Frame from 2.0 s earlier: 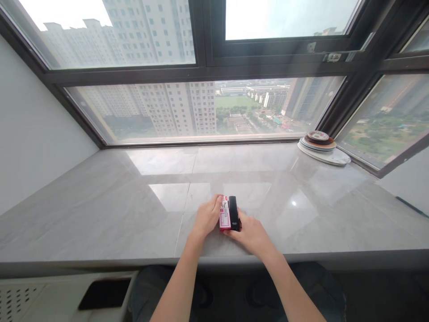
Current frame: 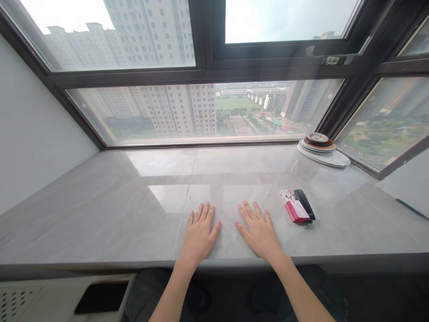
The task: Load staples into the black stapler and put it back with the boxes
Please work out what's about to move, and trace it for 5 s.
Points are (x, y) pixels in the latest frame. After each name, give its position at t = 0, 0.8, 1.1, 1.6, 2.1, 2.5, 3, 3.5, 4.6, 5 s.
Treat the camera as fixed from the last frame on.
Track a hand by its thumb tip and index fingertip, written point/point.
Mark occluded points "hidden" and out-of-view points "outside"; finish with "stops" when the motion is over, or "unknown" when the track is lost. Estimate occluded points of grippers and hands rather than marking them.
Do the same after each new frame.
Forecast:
black stapler: (305, 206) (305, 206) (305, 206) (305, 206) (305, 206) (305, 206) (305, 206) (299, 206) (244, 210) (242, 211)
pink staple box: (298, 210) (298, 210) (298, 210) (298, 210) (298, 210) (298, 210) (298, 210) (298, 210) (213, 210) (197, 202)

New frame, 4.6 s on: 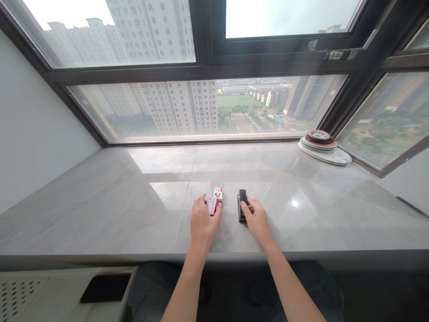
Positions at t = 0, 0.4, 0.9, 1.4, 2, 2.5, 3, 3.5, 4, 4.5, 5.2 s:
black stapler: (243, 206) (241, 207) (241, 205) (243, 206) (230, 206) (243, 204) stops
pink staple box: (212, 205) (196, 197) (188, 210) (180, 221) stops
pink staple box: hidden (215, 211) (215, 211) (222, 217) (227, 223) (228, 223) (233, 224) (231, 220) (226, 220) (215, 222) (226, 223)
left hand: (216, 206)/(207, 194) (201, 196)/(193, 189) (200, 216)/(196, 206) (227, 217)/(221, 210) (227, 234)/(227, 211) (222, 232)/(224, 222) (224, 233)/(226, 222) (222, 230)/(224, 216) (220, 228)/(224, 214) (218, 229)/(222, 214) (215, 221)/(215, 230)
right hand: (245, 203)/(243, 199) (243, 203)/(241, 198) (239, 206)/(243, 195) (245, 210)/(244, 201) (235, 192)/(235, 192) (259, 210)/(255, 218) (240, 218)/(246, 229) (241, 215)/(246, 222) (228, 208)/(229, 209) (217, 217)/(218, 220) (236, 220)/(240, 229)

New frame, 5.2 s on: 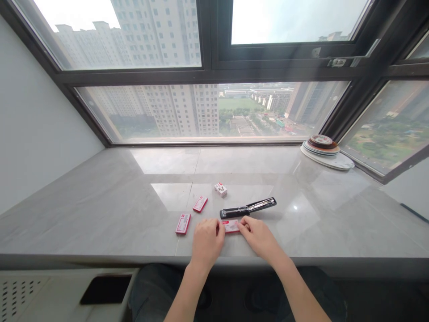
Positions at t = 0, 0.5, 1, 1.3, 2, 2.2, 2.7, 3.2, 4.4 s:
black stapler: (247, 209) (249, 210) (230, 209) (231, 208) (239, 210) (244, 212) (224, 212) (180, 204) (179, 204)
small white staple box: (221, 190) (221, 190) (221, 190) (221, 190) (221, 190) (223, 190) (215, 201) (174, 198) (173, 195)
pink staple box: (200, 204) (200, 204) (200, 204) (200, 204) (207, 195) (212, 190) (207, 200) hidden (166, 197)
pink staple box: (231, 226) (234, 228) (234, 228) (202, 225) hidden hidden hidden hidden (169, 211)
left hand: (219, 224)/(219, 234) (232, 224)/(233, 214) (239, 233)/(238, 220) (205, 224)/(203, 225) (215, 210)/(213, 193) (226, 200)/(220, 186) (215, 214)/(219, 200) (171, 206)/(179, 195) (226, 222)/(226, 205)
right hand: (240, 224)/(244, 233) (268, 210)/(265, 198) (232, 212)/(234, 209) (233, 212)/(235, 208) (238, 209)/(236, 203) (240, 209)/(241, 212) (223, 214)/(221, 208) (177, 210)/(179, 203) (235, 222)/(238, 205)

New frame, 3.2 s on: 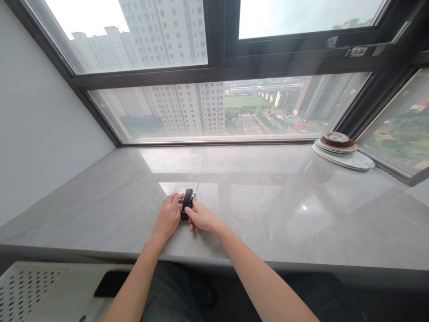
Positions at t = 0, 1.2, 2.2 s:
left hand: (178, 205)/(186, 195) (234, 223)/(233, 206) unknown
right hand: (184, 209)/(186, 203) (243, 224)/(245, 206) (245, 224)/(245, 208)

